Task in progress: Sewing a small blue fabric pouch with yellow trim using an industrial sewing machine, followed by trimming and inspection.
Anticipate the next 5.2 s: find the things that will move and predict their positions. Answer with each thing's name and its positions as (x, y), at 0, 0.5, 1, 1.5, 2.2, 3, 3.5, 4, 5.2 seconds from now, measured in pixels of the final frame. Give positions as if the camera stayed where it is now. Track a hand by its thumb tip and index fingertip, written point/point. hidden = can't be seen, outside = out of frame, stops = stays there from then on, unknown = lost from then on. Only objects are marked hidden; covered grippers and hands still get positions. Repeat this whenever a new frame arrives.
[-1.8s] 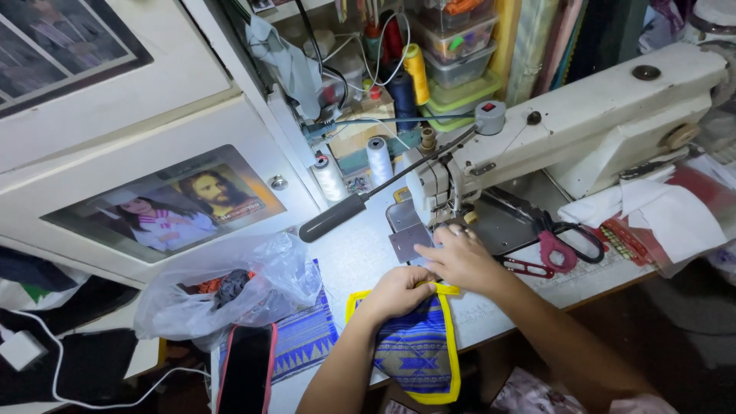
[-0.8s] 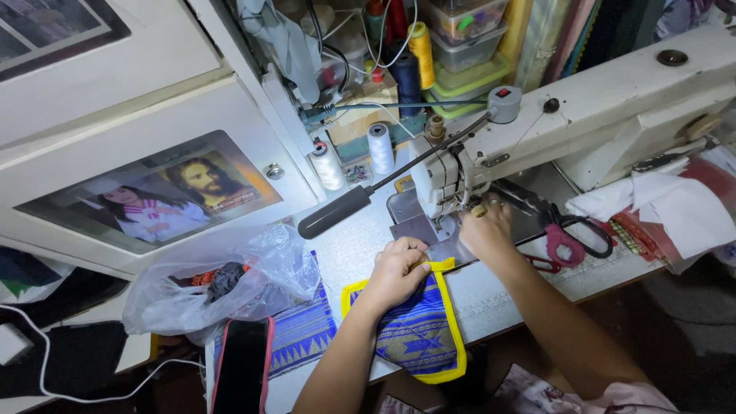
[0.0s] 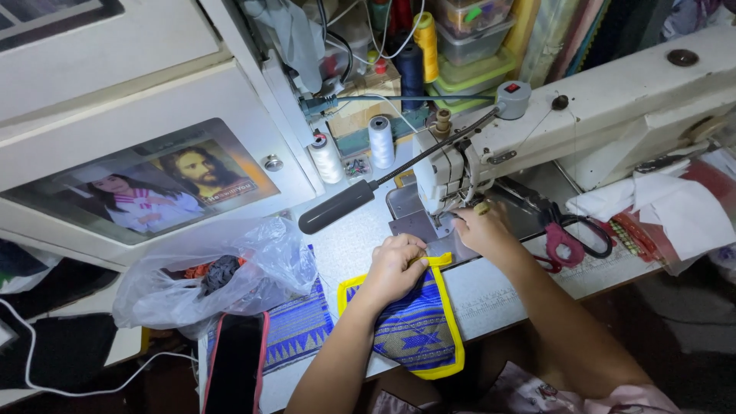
blue patterned fabric pouch with yellow trim: (407, 316) (407, 315) (407, 314) (406, 316) (405, 320) (410, 314) (411, 316) (409, 308) (423, 312)
left hand: (426, 262)/(423, 264) (425, 260)/(421, 263) (425, 260)/(421, 262) (426, 262)/(423, 264) (427, 267)/(426, 265) (432, 262)/(431, 261) (432, 265)/(431, 263) (427, 255)/(423, 257) (424, 285)/(412, 269)
right hand: (455, 220)/(457, 218) (459, 213)/(452, 213) (468, 226)/(465, 225) (465, 225)/(460, 217) (454, 238)/(454, 242) (463, 227)/(464, 227) (452, 206)/(460, 200) (450, 251)/(444, 228) (452, 252)/(451, 255)

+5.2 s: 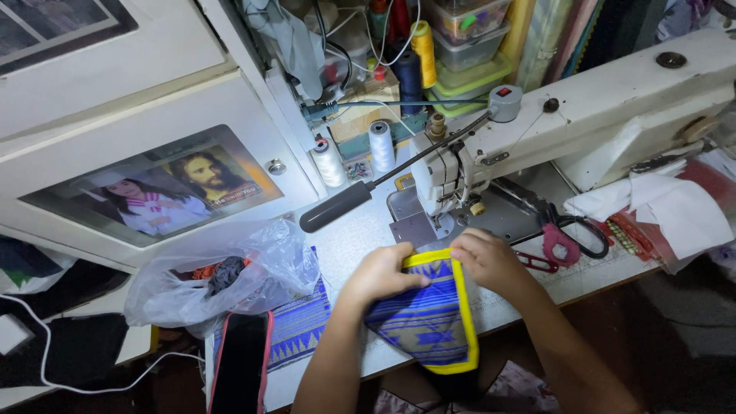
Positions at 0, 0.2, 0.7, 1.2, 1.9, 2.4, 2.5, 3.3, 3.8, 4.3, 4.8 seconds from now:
blue patterned fabric pouch with yellow trim: (424, 309) (455, 294) (432, 291) (400, 301) (403, 308) stops
left hand: (426, 283)/(414, 268) (404, 292)/(405, 273) (397, 267)/(393, 264) (436, 260)/(433, 252) (427, 249)/(435, 243) (433, 261)/(433, 258) (432, 259)/(429, 257) (436, 272)/(434, 263) (438, 266)/(437, 259) stops
right hand: (453, 251)/(452, 254) (493, 240)/(491, 237) (476, 241)/(475, 240) (442, 249)/(438, 247) (447, 260)/(444, 252) (446, 265)/(442, 260) (445, 266)/(442, 262) (449, 252)/(445, 242) (452, 263)/(446, 260) (448, 262)/(442, 255) (443, 260)/(444, 260)

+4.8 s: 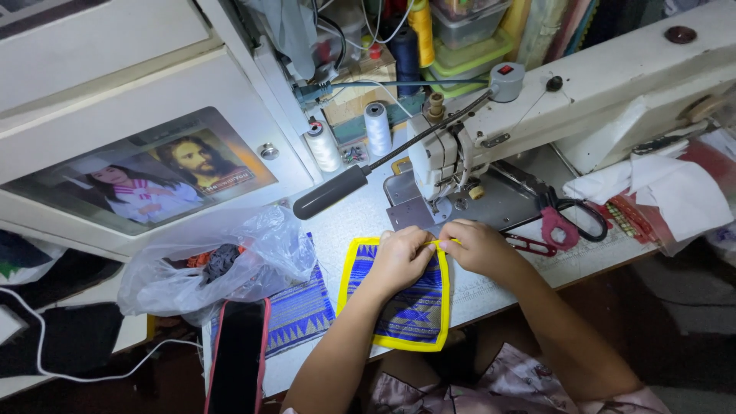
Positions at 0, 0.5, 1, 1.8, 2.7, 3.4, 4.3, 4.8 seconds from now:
blue patterned fabric pouch with yellow trim: (398, 293) (401, 287) (416, 286) (416, 286) (416, 280) (414, 277) (426, 278) (427, 281)
left hand: (434, 246)/(433, 243) (435, 234)/(433, 233) (441, 227)/(437, 228) (444, 248)/(443, 232) (443, 240)/(437, 220) (440, 240)/(434, 220) (454, 242)/(446, 223) (452, 242)/(445, 223)
right hand: (443, 244)/(444, 244) (462, 217)/(452, 217) (456, 219)/(453, 221) (469, 230)/(441, 228) (455, 221)/(437, 218) (456, 224)/(439, 220) unknown

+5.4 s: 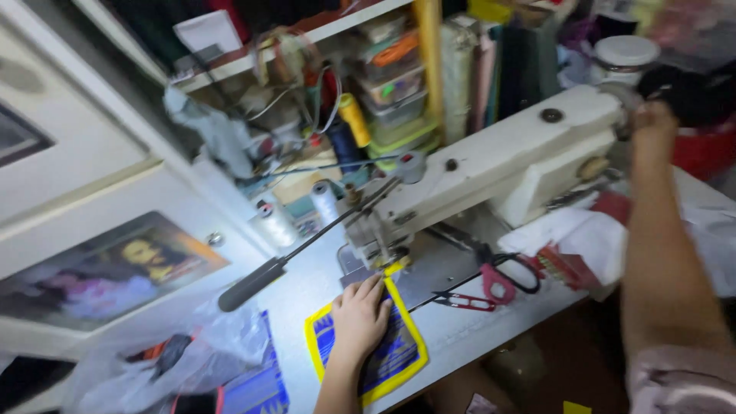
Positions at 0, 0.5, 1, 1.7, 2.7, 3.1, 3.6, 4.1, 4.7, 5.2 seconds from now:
blue patterned fabric pouch with yellow trim: (367, 338) (370, 319) (368, 322) (368, 318) stops
gray sewing machine handwheel: (622, 110) (617, 96) stops
left hand: (390, 297)/(384, 277) (392, 284)/(388, 266) (391, 283)/(386, 264) (389, 281)/(384, 261) (392, 284)/(387, 264) (392, 283)/(387, 262) (391, 277)/(385, 257) stops
right hand: (642, 98)/(640, 106) (602, 173)/(605, 158) (549, 207)/(551, 187) (550, 202)/(550, 185) (554, 201)/(548, 199) (556, 200)/(551, 191) (557, 201)/(551, 188) (557, 201)/(552, 189) (557, 201)/(553, 204) (557, 202)/(553, 205)

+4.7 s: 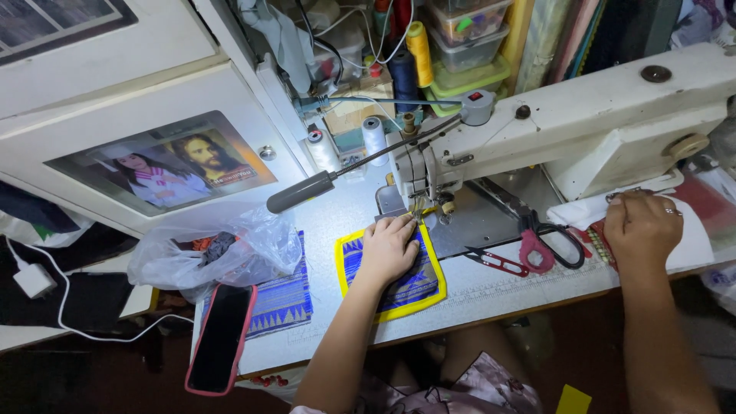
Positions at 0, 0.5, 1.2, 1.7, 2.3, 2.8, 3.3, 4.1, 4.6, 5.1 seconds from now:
blue patterned fabric pouch with yellow trim: (391, 271) (390, 273) (389, 277) (389, 279) (388, 282) (385, 287) (381, 305) stops
small red thread snips: (498, 262) (498, 262) (498, 262) (498, 262) (498, 262) (498, 262) (498, 262) (460, 258) (452, 253) (449, 251)
left hand: (418, 239)/(416, 219) (418, 242)/(417, 221) (420, 249)/(419, 227) (418, 250)/(419, 229) (420, 262)/(422, 239) (426, 266)/(432, 254) (440, 265)/(432, 256) (432, 265)/(445, 240) stops
right hand: (626, 198)/(619, 200) (625, 198)/(619, 202) (627, 184)/(630, 173) outside outside outside (650, 178)/(642, 177) (454, 260)/(458, 260) (450, 256)/(461, 263) (449, 256)/(455, 266)

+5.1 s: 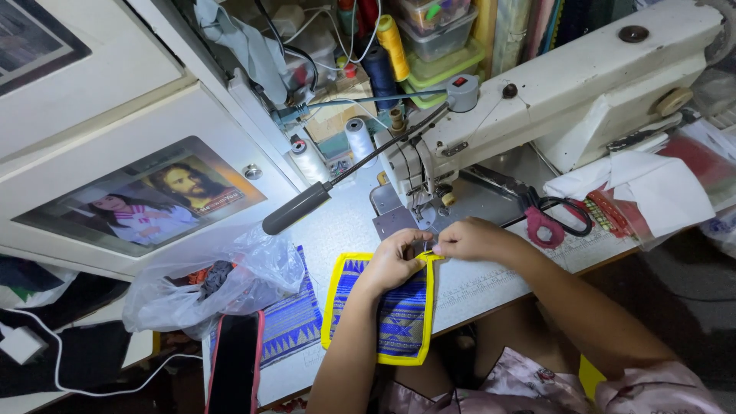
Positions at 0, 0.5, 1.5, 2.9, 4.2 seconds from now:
small red thread snips: (439, 244) (436, 238) (476, 204) stops
left hand: (423, 261)/(433, 235) (422, 262)/(433, 237) (435, 269)/(441, 256) (414, 255)/(410, 252) (408, 243)/(402, 239)
right hand: (441, 249)/(448, 258) (437, 245)/(445, 251) (439, 252)/(429, 241) (706, 147)/(704, 138) (463, 194)/(465, 180)

